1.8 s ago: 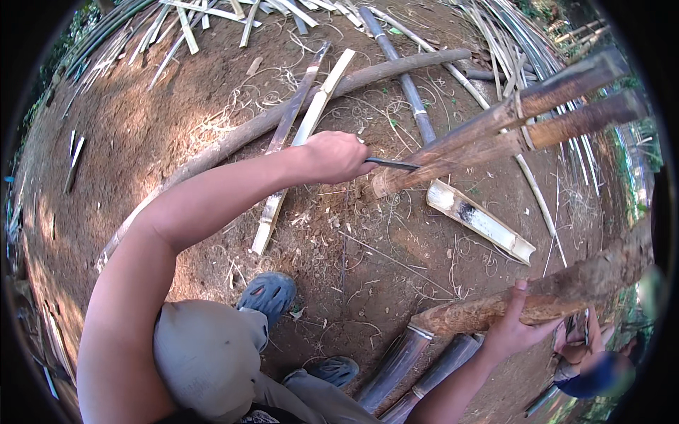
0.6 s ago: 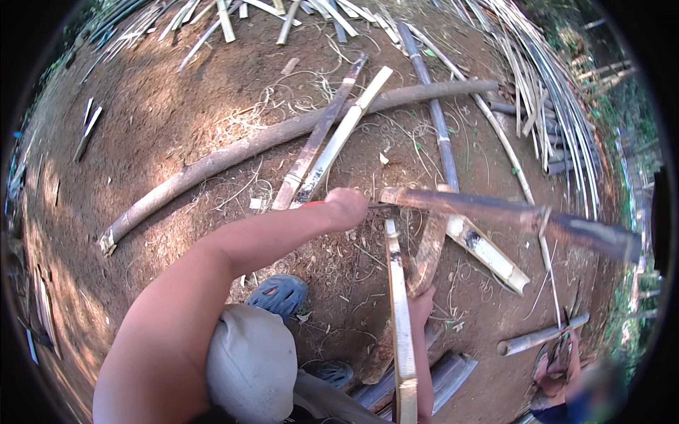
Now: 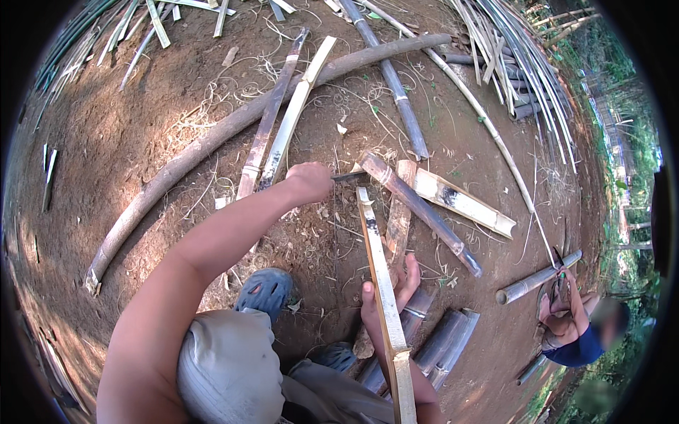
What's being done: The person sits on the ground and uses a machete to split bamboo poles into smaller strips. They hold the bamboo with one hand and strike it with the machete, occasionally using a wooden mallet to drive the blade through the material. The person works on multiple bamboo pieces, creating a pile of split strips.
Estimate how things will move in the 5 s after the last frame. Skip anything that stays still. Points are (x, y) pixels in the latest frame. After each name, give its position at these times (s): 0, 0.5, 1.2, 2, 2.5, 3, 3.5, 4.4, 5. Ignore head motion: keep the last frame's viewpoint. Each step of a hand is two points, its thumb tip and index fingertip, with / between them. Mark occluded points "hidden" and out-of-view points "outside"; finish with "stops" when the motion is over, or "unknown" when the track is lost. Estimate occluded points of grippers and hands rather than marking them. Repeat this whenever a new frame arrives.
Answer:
machete with reddish handle: (341, 177) (325, 196) (251, 79) (315, 105) hidden (610, 57) hidden hidden hidden
split bamboo strip: (384, 291) (487, 258) (266, 160) (244, 221) stops
dark-skinned bamboo slat: (422, 212) (422, 212) (422, 212) (436, 186) (575, 112) (500, 110) (482, 92) hidden hidden
left hand: (333, 184)/(317, 184) (320, 200)/(299, 218) (242, 99)/(234, 133) (287, 128)/(275, 162) unknown
right hand: (361, 283)/(412, 263) (531, 229)/(504, 237) (309, 145)/(345, 127) (431, 199)/(446, 190) (514, 106)/(518, 101) (452, 109)/(461, 109) (435, 100)/(448, 101) (383, 291)/(408, 272) unknown

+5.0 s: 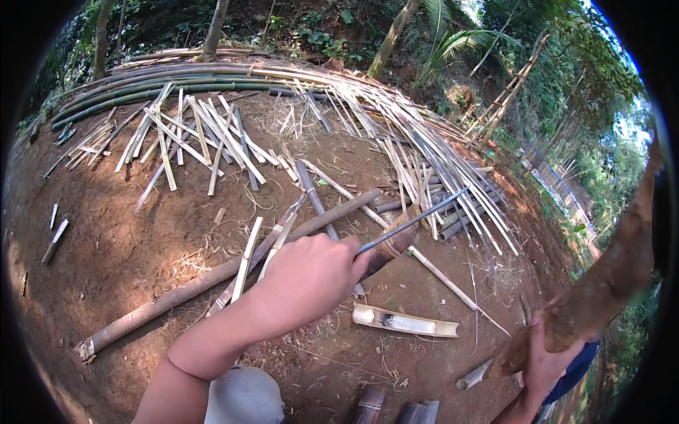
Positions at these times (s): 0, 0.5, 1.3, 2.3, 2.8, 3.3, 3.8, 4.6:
machete with reddish handle: (387, 234) (364, 201) (362, 209) (322, 271) (303, 291) (291, 296) (298, 300) (293, 307)
thick wooden club: (594, 297) (604, 243) (555, 252) (398, 287) (367, 307) (457, 265) (395, 292) (332, 349)
dark-skinned bamboo slat: (380, 254) (357, 250) (349, 254) (368, 234) (367, 240) (357, 231) (376, 234) (358, 325)
narrow dark-skinned bamboo strip: hidden hidden hidden (382, 238) (382, 253) (376, 242) (392, 245) (360, 349)
left hand: (363, 256)/(339, 262) (346, 215)/(319, 227) (343, 223)/(315, 233) (311, 283)/(296, 287) (297, 297)/(284, 298) (287, 303)/(275, 304) (298, 303)/(287, 306) (284, 315)/(274, 323)
right hand: (531, 323)/(568, 300) (539, 306)/(576, 283) (498, 287)/(520, 264) (395, 335)/(411, 308) (371, 340)/(391, 319) (403, 315)/(436, 294) (380, 325)/(400, 304) (321, 382)/(338, 369)

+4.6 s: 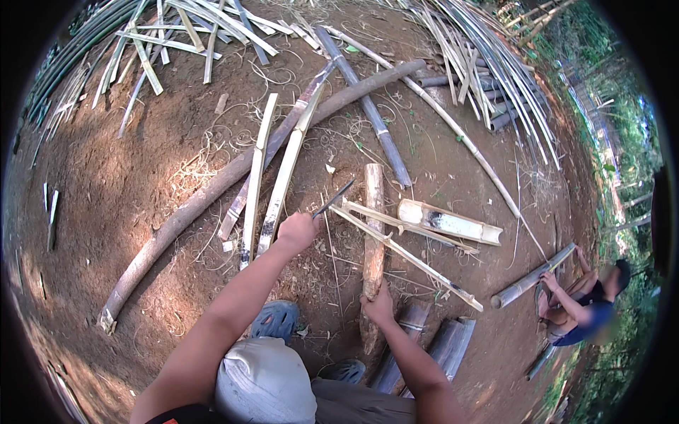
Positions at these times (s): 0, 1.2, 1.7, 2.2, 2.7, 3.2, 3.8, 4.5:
machete with reddish handle: (327, 205) (286, 206) (213, 137) (190, 133) (272, 165) (258, 212) (306, 179) (569, 215)
dark-skinned bamboo slat: (408, 228) (408, 228) (424, 174) (282, 185) stops
narrow dark-skinned bamboo strip: (405, 254) (401, 215) (464, 145) (303, 169) (307, 185) stops
wide half-round bamboo section: (450, 223) (450, 223) (450, 223) (450, 223) (450, 223) (450, 219) (540, 240) (548, 262)
left hand: (316, 216)/(303, 228) (280, 214)/(272, 237) (213, 152)/(221, 174) (184, 151)/(196, 173) (262, 181)/(260, 204) (255, 232)/(251, 249) (292, 213)/(286, 236) (551, 236)/(515, 233)
right hand: (360, 296)/(379, 278) (413, 240)/(417, 223) (422, 177)/(422, 162) (295, 156)/(320, 150) (405, 240)/(413, 229) (414, 220)/(414, 216) (556, 249)/(561, 236) (562, 223)/(563, 208)

